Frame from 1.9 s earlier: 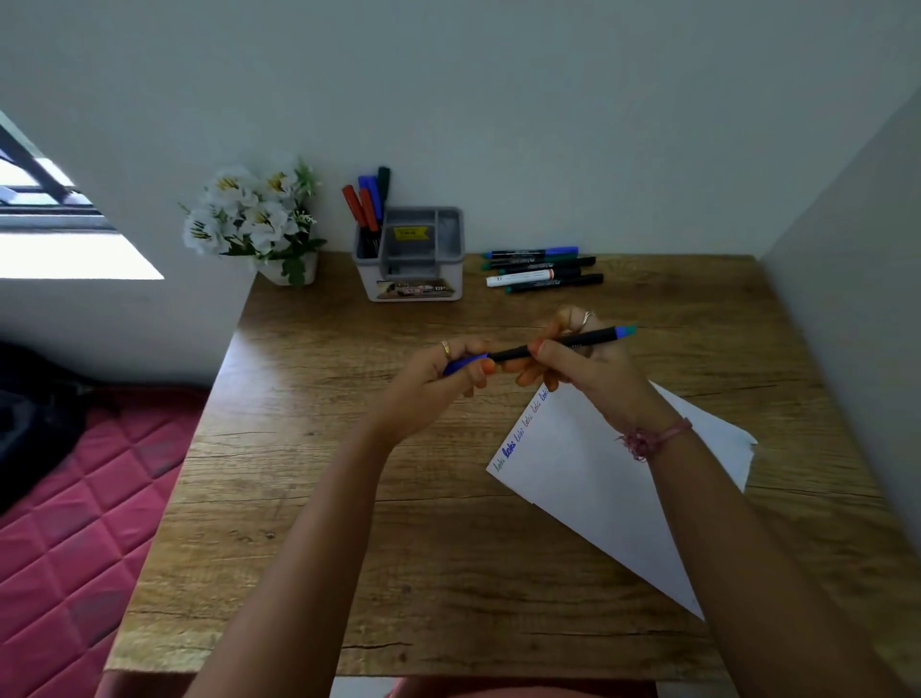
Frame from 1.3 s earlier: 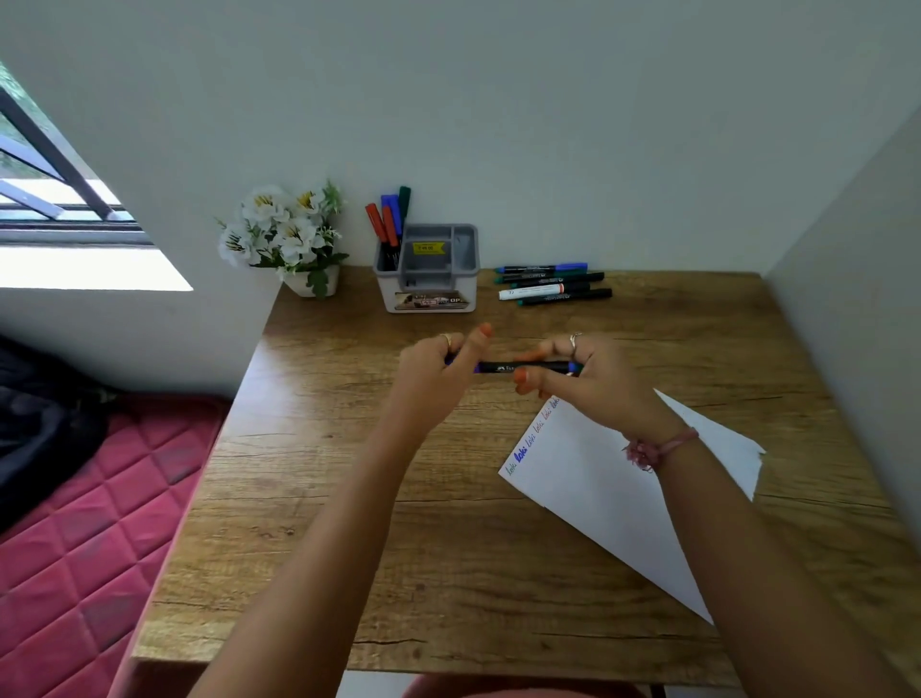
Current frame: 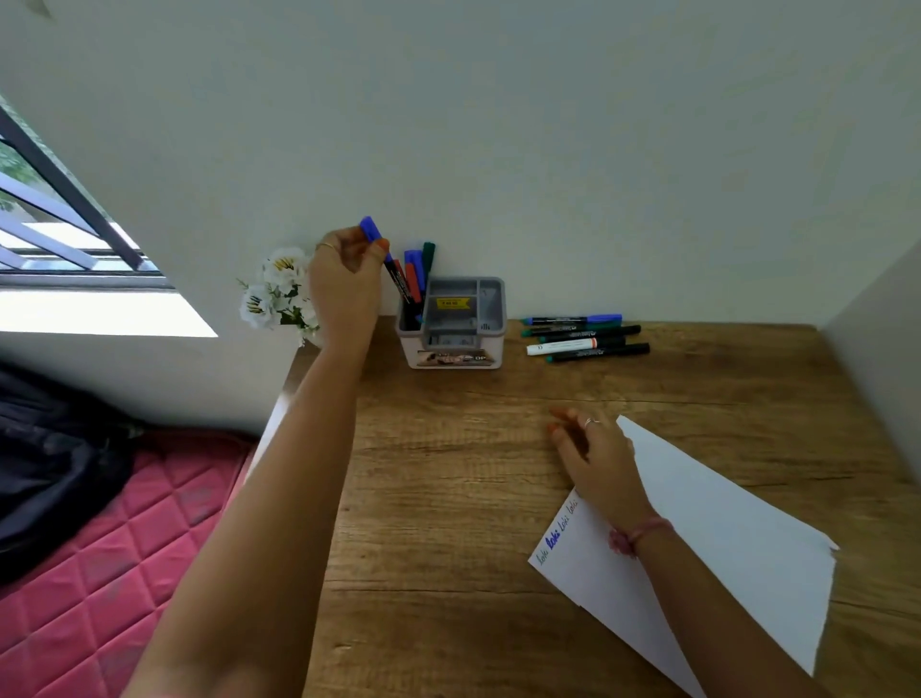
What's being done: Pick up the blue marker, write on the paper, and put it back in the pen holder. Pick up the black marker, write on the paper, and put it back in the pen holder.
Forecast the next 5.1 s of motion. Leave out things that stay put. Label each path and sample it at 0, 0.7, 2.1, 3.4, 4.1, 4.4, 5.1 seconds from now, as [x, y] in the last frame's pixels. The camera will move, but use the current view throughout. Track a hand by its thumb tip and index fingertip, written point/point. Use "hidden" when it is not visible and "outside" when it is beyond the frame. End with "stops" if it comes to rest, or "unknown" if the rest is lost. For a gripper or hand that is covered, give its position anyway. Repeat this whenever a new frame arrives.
blue-capped marker: [394, 272] [405, 294] stops
slim black marker with teal end: [597, 353] [597, 353] [600, 364] [690, 426] [669, 440] [656, 436] [653, 441]
left hand: [379, 236]/[365, 227] [407, 286]/[393, 277] [580, 365]/[570, 349] [558, 420]/[522, 405] [600, 443]/[557, 396] stops
right hand: [550, 421]/[549, 407] [552, 428]/[550, 415] [636, 397]/[634, 375] [650, 427]/[634, 417] [619, 460]/[611, 447] [608, 453]/[600, 449] [606, 459]/[596, 454]

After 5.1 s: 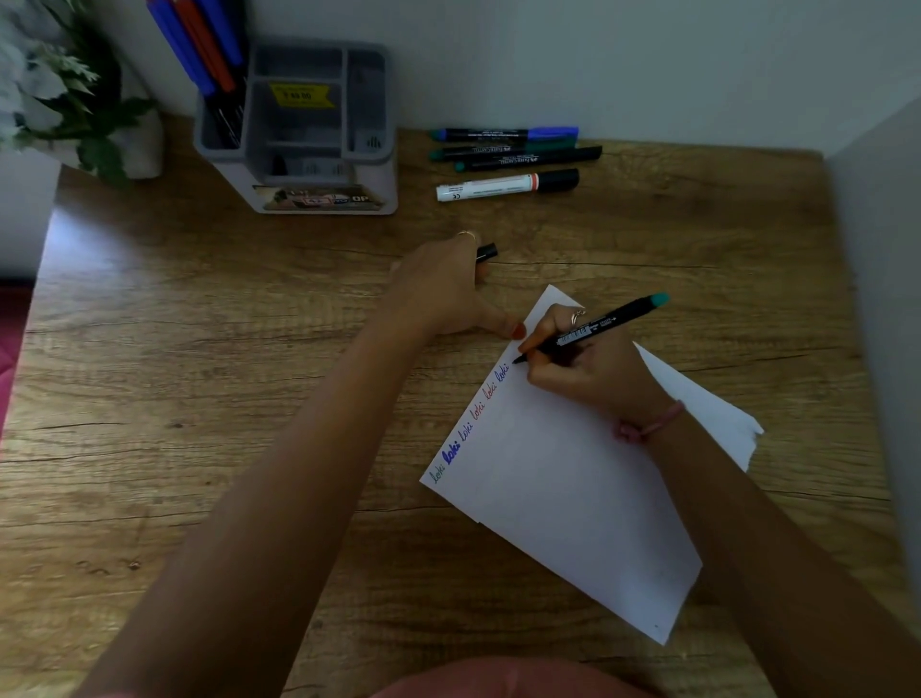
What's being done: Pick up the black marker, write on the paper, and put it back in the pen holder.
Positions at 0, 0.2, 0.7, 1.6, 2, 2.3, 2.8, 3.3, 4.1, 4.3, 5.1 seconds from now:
slim black marker with teal end: [593, 328] [592, 324] [596, 324] [601, 318] [601, 321] [615, 307] [631, 301] [571, 339] [482, 317] [492, 252] [347, 31]
left hand: [529, 330]/[480, 252] [529, 329]/[480, 255] [529, 330]/[480, 259] [529, 330]/[479, 252] [529, 326]/[480, 251] [531, 324]/[484, 259] [503, 285]/[524, 295] [476, 351]/[500, 360] [418, 276]/[404, 255] [427, 222]/[435, 208] outside
right hand: [529, 353]/[518, 346] [523, 347]/[517, 337] [529, 349]/[521, 343] [535, 339]/[536, 339] [534, 336]/[532, 336] [542, 323]/[539, 321] [599, 273]/[551, 276] [576, 291]/[522, 323] [473, 249]/[390, 254] [497, 205]/[408, 215] [566, 270]/[556, 273]

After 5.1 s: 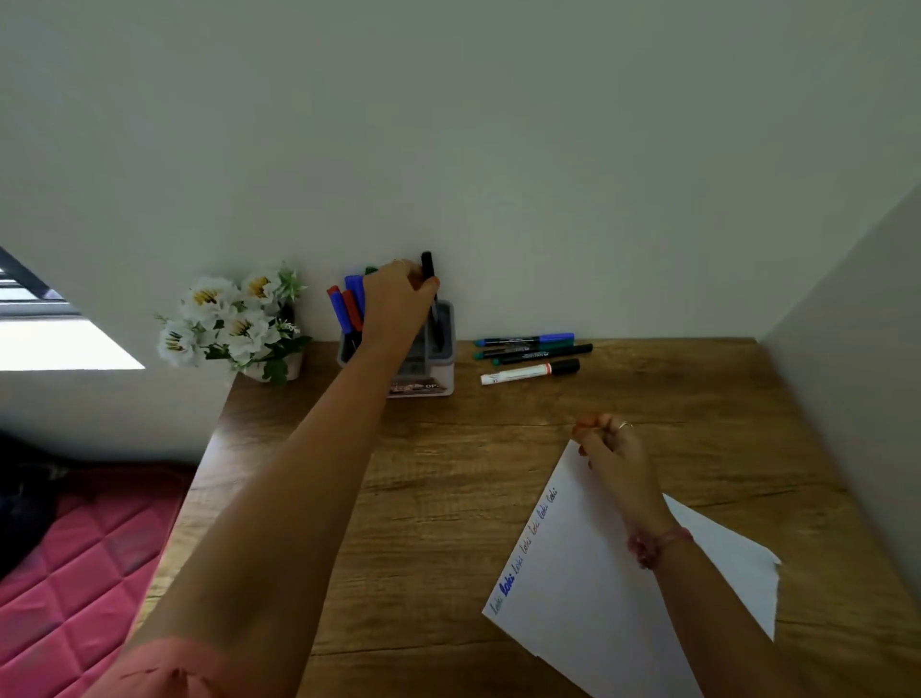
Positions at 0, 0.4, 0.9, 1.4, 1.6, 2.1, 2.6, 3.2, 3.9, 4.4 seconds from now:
white whiteboard marker with black cap: [530, 373] [530, 373] [527, 372] [533, 368] [563, 387] [633, 474] [700, 429] [615, 444] [614, 443] [608, 450]
left hand: [434, 275]/[424, 277] [428, 290]/[420, 299] [433, 300]/[412, 289] [477, 403]/[473, 386] [551, 448]/[530, 407] [617, 484]/[613, 463] [531, 462]/[525, 475] [556, 453]/[518, 419] [561, 457]/[515, 419] [565, 459]/[516, 422]
right hand: [578, 425]/[572, 428] [559, 419]/[552, 418] [534, 363]/[528, 339] [531, 366]/[531, 358] [558, 383]/[548, 383] [597, 446]/[593, 466] [653, 413]/[618, 414] [581, 466]/[572, 468] [575, 468]/[582, 456] [570, 475]/[575, 467]

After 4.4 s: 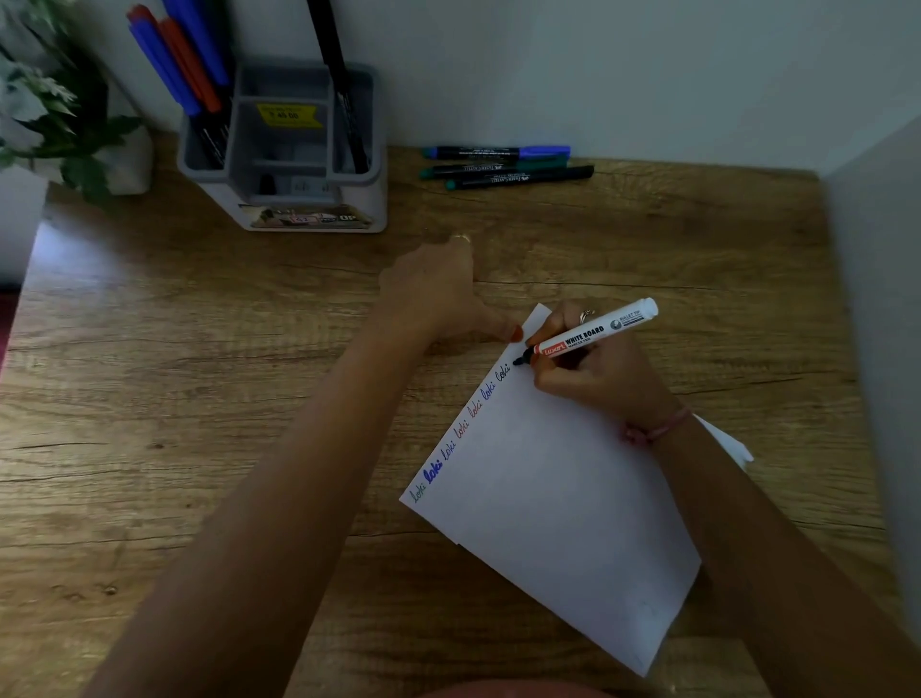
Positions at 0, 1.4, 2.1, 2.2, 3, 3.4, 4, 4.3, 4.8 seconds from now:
white whiteboard marker with black cap: [589, 332] [596, 324] [600, 322] [602, 320] [610, 310] [625, 285] [539, 379] [466, 408] [406, 427]
left hand: [529, 333]/[472, 276] [529, 337]/[472, 272] [529, 338]/[472, 271] [530, 338]/[471, 272] [527, 334]/[472, 271] [449, 273]/[486, 267] [410, 405]/[383, 316] [382, 445]/[364, 375] [271, 340]/[338, 356]
right hand: [532, 357]/[539, 351] [537, 338]/[544, 337] [539, 339]/[549, 335] [541, 338]/[547, 337] [547, 326]/[564, 332] [559, 301]/[571, 297] [542, 355]/[512, 362] [454, 399]/[476, 397] [409, 443]/[414, 391]

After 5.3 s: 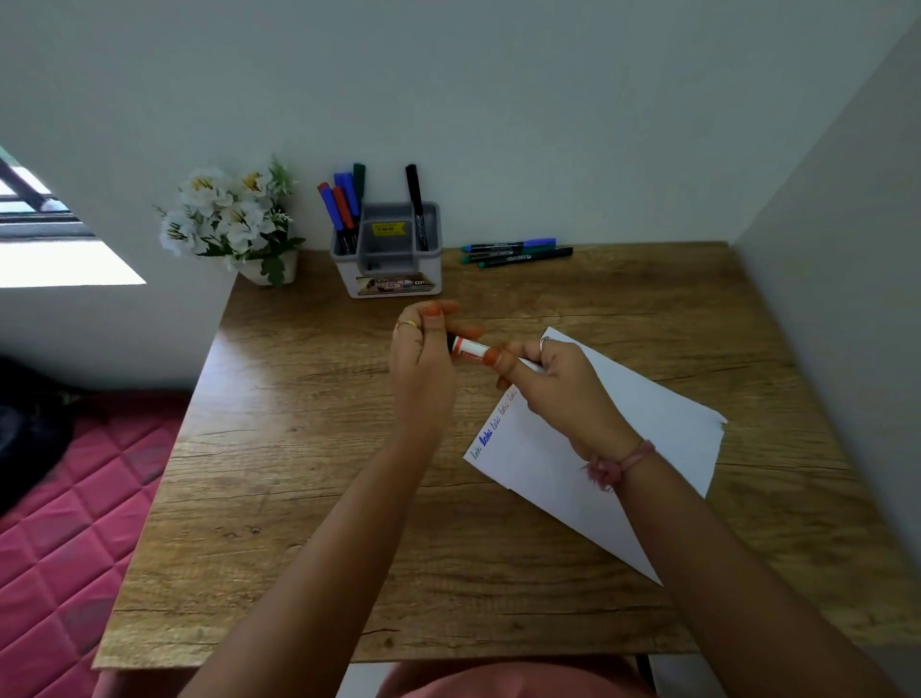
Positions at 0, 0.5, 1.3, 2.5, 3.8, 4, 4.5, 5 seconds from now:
white whiteboard marker with black cap: [489, 354] [414, 216] [420, 211] [430, 210] stops
slim black marker with teal end: [525, 258] [525, 258] [525, 258] [524, 274] [557, 400] [559, 405] [611, 364] [626, 347]
left hand: [429, 305]/[452, 303] [394, 183]/[382, 171] [421, 187]/[404, 182] [478, 304]/[477, 301] [528, 404]/[539, 411] [533, 412]/[545, 404] [508, 383]/[500, 394] [522, 338]/[502, 335]
right hand: [492, 348]/[485, 358] [520, 317]/[517, 312] [547, 338]/[543, 330] [518, 268]/[524, 260] [526, 364]/[523, 392] [522, 379]/[525, 401] [572, 351]/[544, 356] [587, 345]/[578, 337]

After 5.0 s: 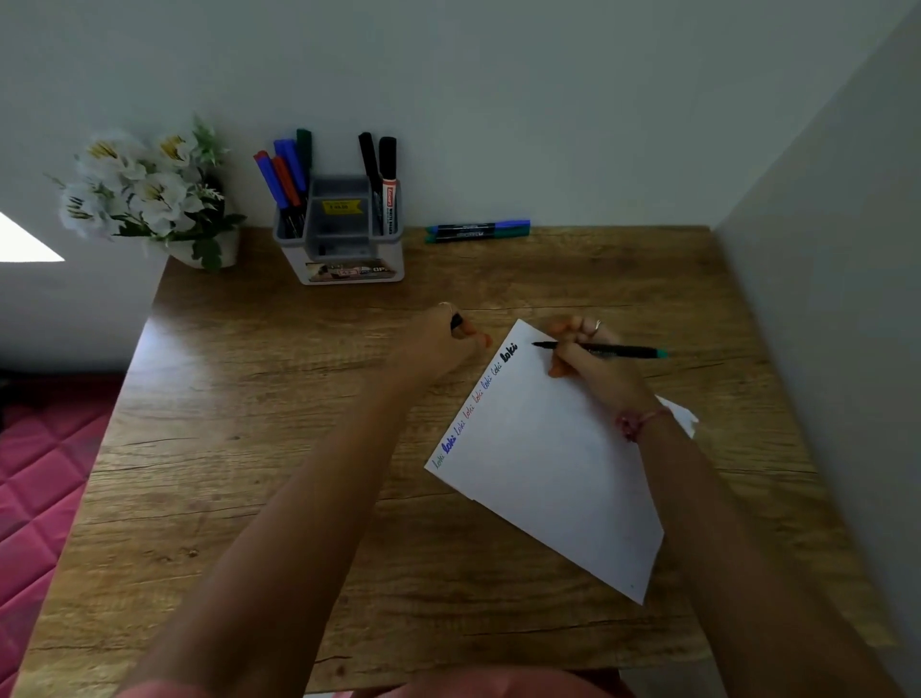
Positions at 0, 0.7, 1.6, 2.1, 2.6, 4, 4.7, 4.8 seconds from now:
slim black marker with teal end: [600, 348] [569, 285] [569, 298] [571, 296] [572, 292] [559, 292] [501, 316] [497, 316]
left hand: [491, 335]/[469, 330] [517, 329]/[486, 310] [518, 328]/[484, 310] [517, 327]/[489, 310] [517, 327]/[488, 309] [457, 303]/[475, 304] [454, 329]/[440, 302] [447, 330]/[435, 303]
right hand: [559, 344]/[550, 337] [528, 312]/[532, 317] [526, 322]/[529, 324] [528, 316]/[531, 324] [530, 309]/[532, 319] [540, 281]/[515, 286] [493, 289]/[483, 300] [486, 293]/[478, 301]

